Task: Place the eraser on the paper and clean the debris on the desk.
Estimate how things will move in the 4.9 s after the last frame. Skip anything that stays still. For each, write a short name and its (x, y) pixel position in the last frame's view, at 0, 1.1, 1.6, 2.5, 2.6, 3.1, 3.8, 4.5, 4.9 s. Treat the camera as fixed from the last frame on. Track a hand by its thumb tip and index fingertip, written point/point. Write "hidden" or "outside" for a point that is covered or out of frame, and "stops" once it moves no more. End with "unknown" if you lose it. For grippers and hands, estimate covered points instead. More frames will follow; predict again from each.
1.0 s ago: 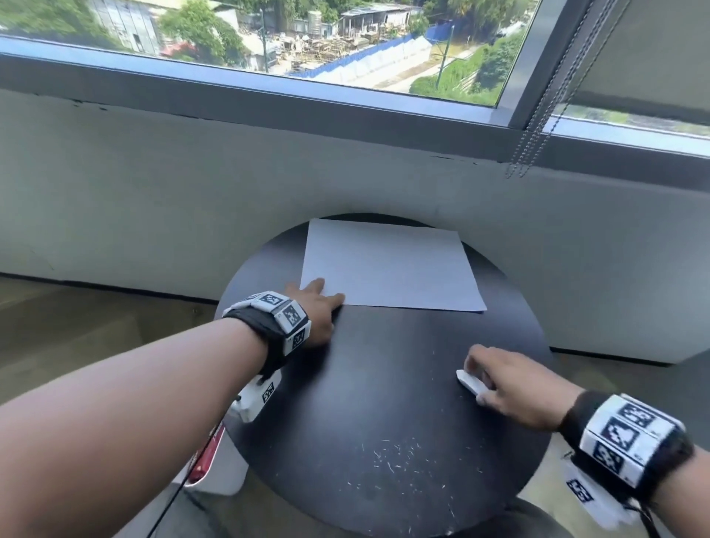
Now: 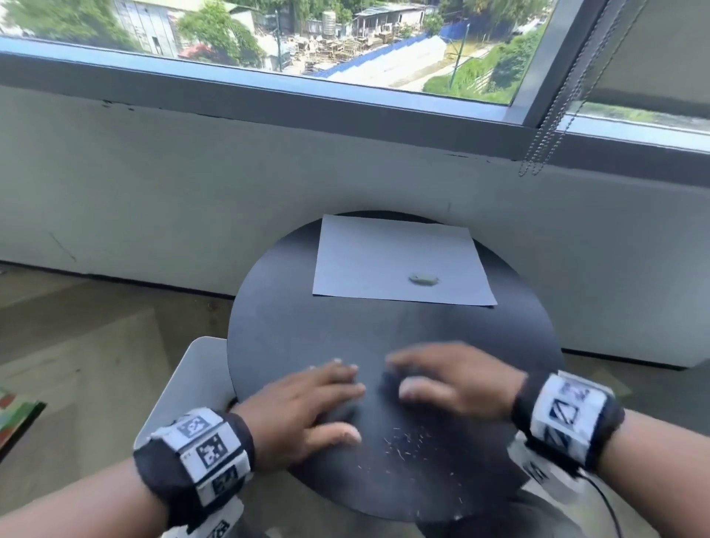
white plastic trash bin: (194, 394) (194, 394) (194, 394) (194, 394) (194, 394) (194, 394) (214, 414) (250, 432) (270, 472)
left hand: (359, 437)/(367, 382) (394, 444)/(378, 384) (425, 430)/(399, 401) (324, 434)/(299, 379) (313, 430)/(289, 379) (300, 425)/(284, 381) (213, 391)/(186, 372) (208, 416)/(208, 415) (215, 457)/(214, 463)
right hand: (400, 390)/(385, 364) (403, 471)/(398, 406) (414, 492)/(415, 411) (399, 509)/(394, 415) (450, 437)/(466, 378) (354, 512)/(380, 419) (392, 391)/(428, 357) (346, 444)/(354, 382) (388, 487)/(413, 409)

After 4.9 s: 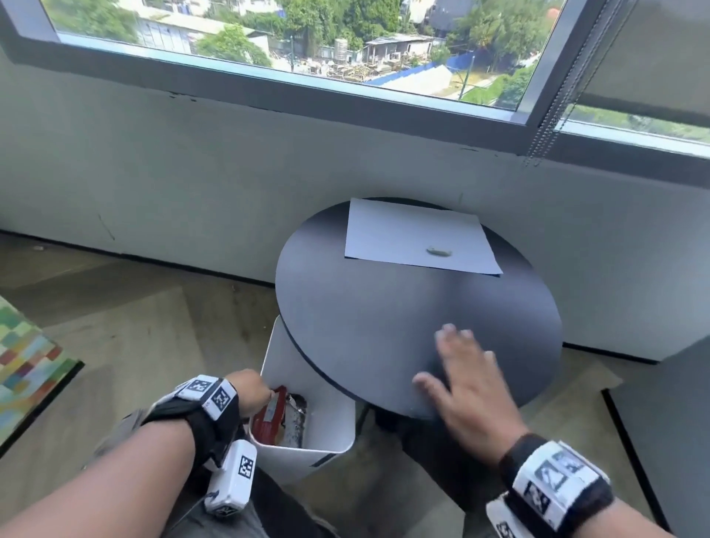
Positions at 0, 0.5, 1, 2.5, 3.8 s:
white plastic trash bin: (302, 408) (298, 390) (291, 407) (302, 404) (290, 398)
left hand: (262, 381)/(258, 390) (269, 404)/(261, 413) (268, 404)/(264, 413) stops
right hand: (419, 379)/(436, 335) (265, 454)/(290, 378) (290, 426)/(307, 366) (333, 413)/(341, 350) (297, 424)/(310, 360)

